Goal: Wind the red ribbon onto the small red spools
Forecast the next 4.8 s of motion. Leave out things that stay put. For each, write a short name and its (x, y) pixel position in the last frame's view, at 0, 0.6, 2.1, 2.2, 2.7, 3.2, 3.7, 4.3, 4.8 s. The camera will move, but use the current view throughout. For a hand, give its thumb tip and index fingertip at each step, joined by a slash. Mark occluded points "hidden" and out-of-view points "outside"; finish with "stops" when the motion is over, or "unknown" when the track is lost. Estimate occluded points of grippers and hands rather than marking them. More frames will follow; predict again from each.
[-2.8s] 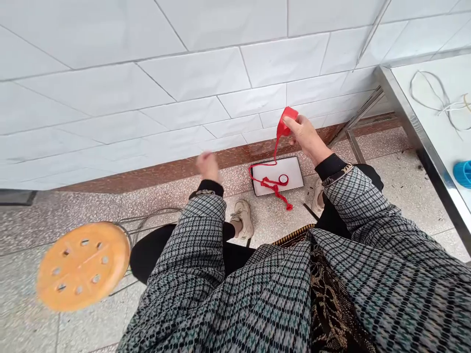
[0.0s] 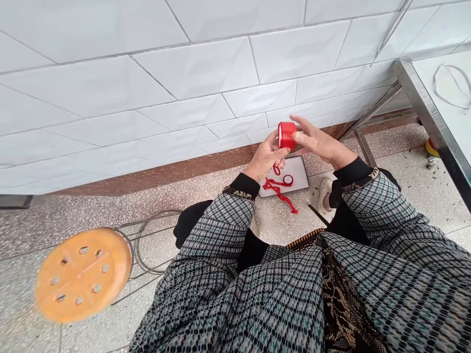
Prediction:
wide red ribbon spool: (287, 135) (298, 128) (293, 130) (293, 129) (293, 130) (291, 134) (289, 143) (287, 143) (288, 134)
left hand: (296, 150)/(290, 131) (294, 139)/(285, 145) (286, 144)/(276, 145) (289, 144)/(282, 142) (289, 148)/(284, 155) (284, 150)/(282, 160) (287, 159)/(274, 164) (287, 158)/(275, 164) (282, 148)/(277, 150)
right hand: (286, 130)/(284, 128) (292, 124)/(299, 120) (291, 122)/(294, 125) (290, 120)/(292, 124) (293, 117)/(292, 125) (291, 115)/(286, 134) (287, 122)/(279, 146) (289, 116)/(278, 137) (282, 124)/(285, 126)

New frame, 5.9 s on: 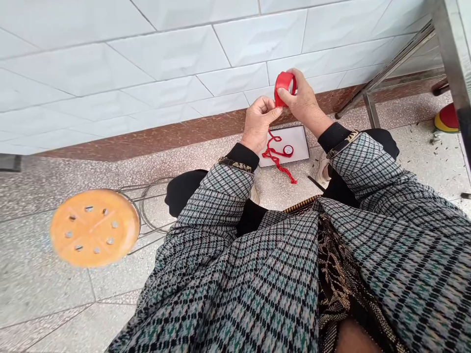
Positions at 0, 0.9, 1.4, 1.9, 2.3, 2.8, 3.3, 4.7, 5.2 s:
wide red ribbon spool: (285, 87) (300, 90) (347, 63) (345, 30) (324, 22) (291, 55) (298, 58) (311, 62) (306, 65)
loose red ribbon: (272, 154) (279, 166) (265, 169) (248, 173) (273, 158) (272, 122) (268, 129) (273, 127) (278, 129)
left hand: (283, 105)/(271, 110) (270, 161)/(258, 158) unknown
right hand: (276, 91)/(281, 76) (290, 89)/(293, 81) (357, 52)/(347, 50) (334, 26)/outside (307, 45)/outside (281, 68)/(291, 34) (290, 53)/(293, 44) (315, 33)/(306, 58) (313, 30)/(301, 61)

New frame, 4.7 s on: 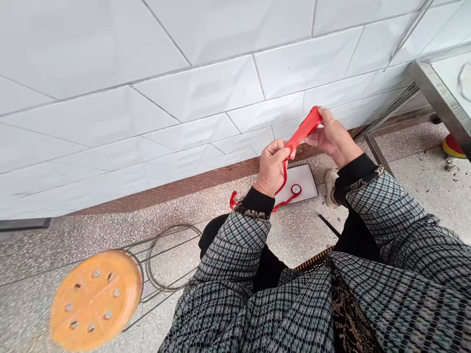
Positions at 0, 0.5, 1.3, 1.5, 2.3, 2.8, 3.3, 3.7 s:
wide red ribbon spool: (314, 120) (311, 124) (305, 131) (304, 136) (297, 146) (296, 133) (297, 124) (312, 112)
loose red ribbon: (284, 178) (289, 178) (282, 203) (278, 205) (272, 207) (272, 202) (276, 208) (267, 208)
left hand: (293, 149)/(282, 159) (293, 157)/(286, 148) (298, 147)/(292, 147) (297, 154)/(291, 128) (301, 170)/(292, 138) (296, 145)/(289, 137) (292, 144)/(287, 147) (276, 166)/(272, 172)
right hand: (316, 100)/(309, 116) (314, 100)/(306, 120) (305, 104)/(299, 130) (303, 108)/(295, 137) (291, 122)/(288, 145) (290, 129)/(291, 124) (287, 120)/(291, 113) (306, 104)/(306, 108)

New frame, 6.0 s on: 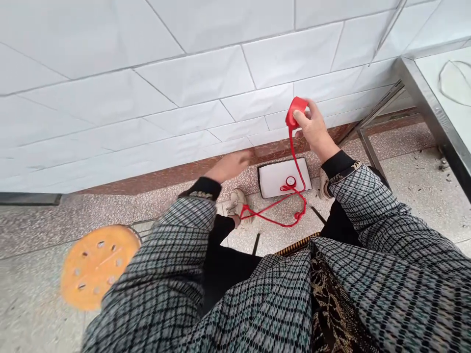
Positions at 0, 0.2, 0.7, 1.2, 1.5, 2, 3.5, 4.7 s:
wide red ribbon spool: (297, 112) (280, 112) (281, 119) (288, 117) (289, 115) (293, 116) (286, 137) (291, 113)
loose red ribbon: (283, 211) (283, 211) (280, 199) (284, 195) (283, 194) (283, 194) (285, 192) (281, 189)
left hand: (264, 153)/(263, 154) (270, 132)/(273, 134) (276, 131)/(269, 137) (278, 135)/(274, 139) (281, 136)/(278, 139) (280, 135)/(277, 150) (291, 153)/(272, 157) (282, 128)/(284, 138)
right hand: (289, 108)/(296, 101) (270, 116)/(279, 98) (270, 119)/(278, 107) (279, 109)/(285, 107) (282, 107)/(286, 106) (285, 104)/(288, 111) (278, 112)/(279, 139) (284, 116)/(291, 101)

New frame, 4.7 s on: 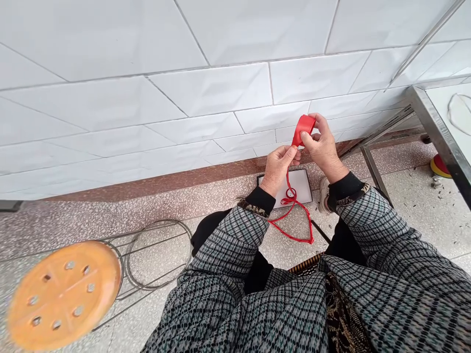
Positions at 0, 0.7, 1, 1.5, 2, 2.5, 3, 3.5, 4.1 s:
wide red ribbon spool: (305, 129) (304, 131) (304, 132) (308, 134) (321, 132) (318, 139) (313, 145) (314, 149) (309, 165)
loose red ribbon: (291, 206) (293, 210) (291, 207) (292, 207) (294, 205) (297, 206) (294, 205) (292, 213) (286, 218)
left hand: (299, 145)/(296, 153) (300, 147)/(295, 146) (298, 148)/(296, 150) (300, 147)/(293, 158) (304, 162)/(297, 168) (310, 169)/(300, 184) (302, 161)/(292, 172) (304, 169)/(296, 174) (303, 178)/(287, 177)
right hand: (299, 132)/(305, 118) (298, 139)/(303, 116) (297, 138)/(303, 120) (303, 130)/(308, 126) (317, 123)/(318, 125) (321, 123)/(317, 136) (314, 129)/(309, 143) (317, 129)/(306, 148) (306, 148)/(301, 163)

